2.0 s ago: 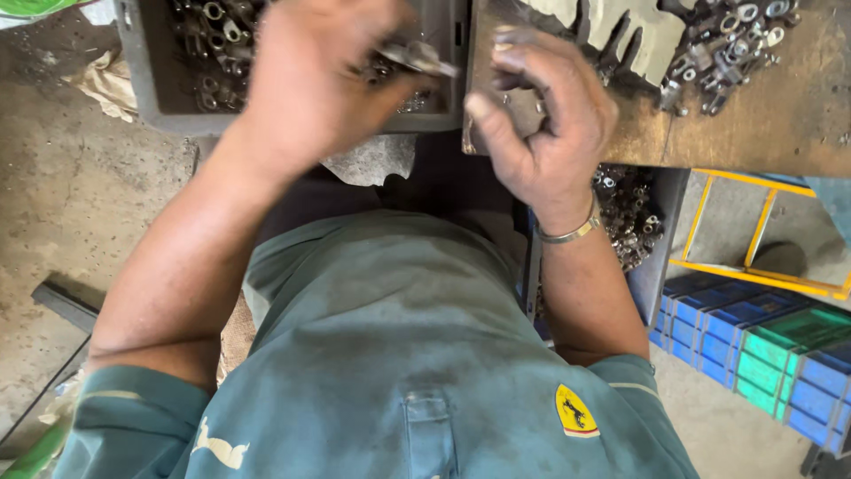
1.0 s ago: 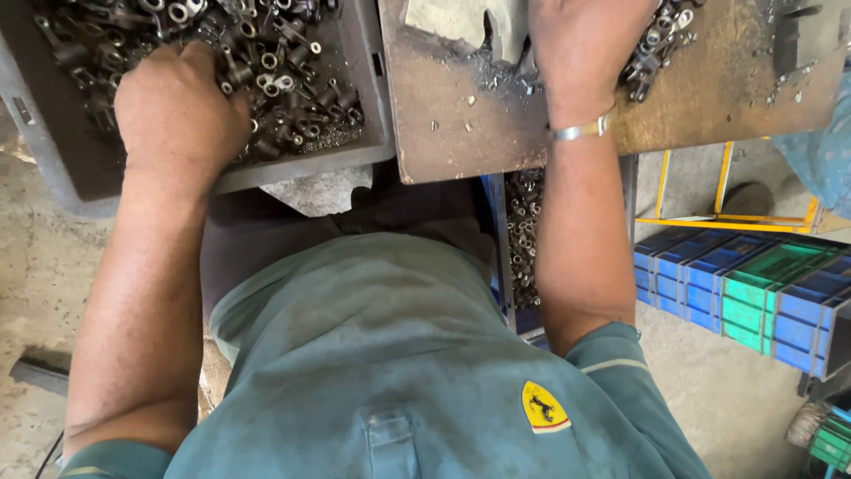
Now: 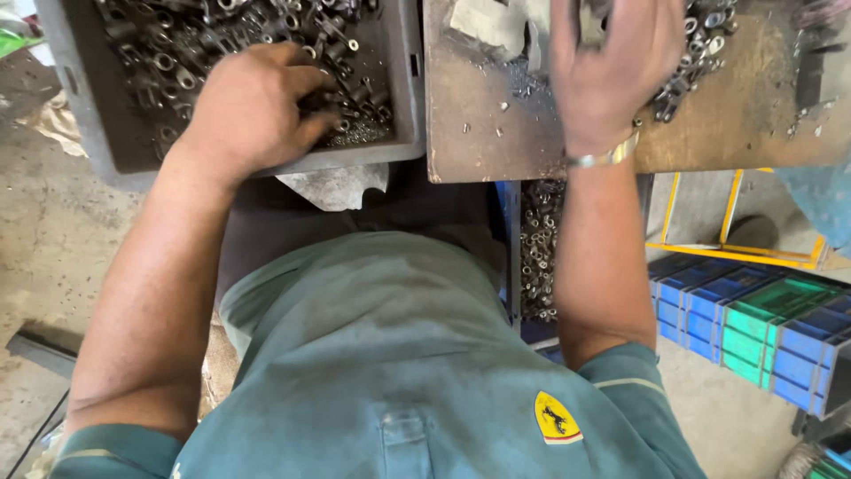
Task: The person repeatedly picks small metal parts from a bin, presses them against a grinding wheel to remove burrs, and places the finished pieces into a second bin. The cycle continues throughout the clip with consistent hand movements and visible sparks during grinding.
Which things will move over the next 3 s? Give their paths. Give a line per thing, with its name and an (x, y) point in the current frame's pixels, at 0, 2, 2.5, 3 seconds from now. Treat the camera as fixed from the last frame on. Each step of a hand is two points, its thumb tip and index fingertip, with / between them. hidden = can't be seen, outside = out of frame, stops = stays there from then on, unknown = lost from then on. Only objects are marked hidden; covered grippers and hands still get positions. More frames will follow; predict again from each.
left hand: (331, 122)/(318, 82) (286, 117)/(255, 97) (277, 116)/(259, 100) (271, 71)/(265, 54)

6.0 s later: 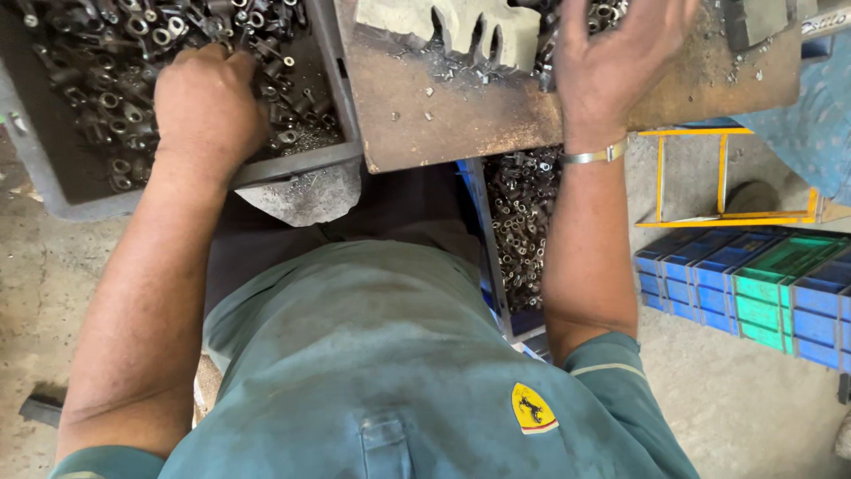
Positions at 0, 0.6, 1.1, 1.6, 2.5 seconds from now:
pile of small metal parts: (601, 16) hidden hidden outside outside
left hand: (255, 102)/(238, 84) (250, 109)/(235, 95) (236, 125)/(223, 93) (226, 101)/(214, 86) (204, 61)/(191, 54)

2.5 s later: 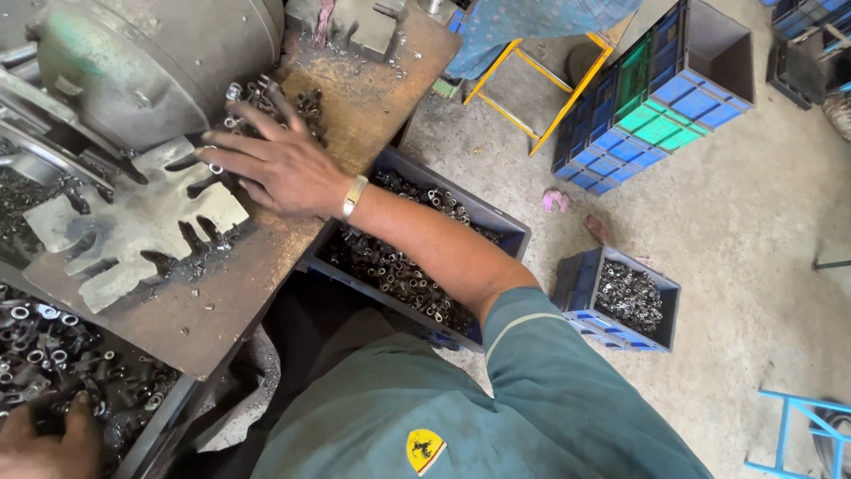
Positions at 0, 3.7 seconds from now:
left hand: (80, 396)/(67, 401) (131, 413)/(107, 417)
right hand: (245, 183)/(201, 147) (337, 257)/(328, 249)

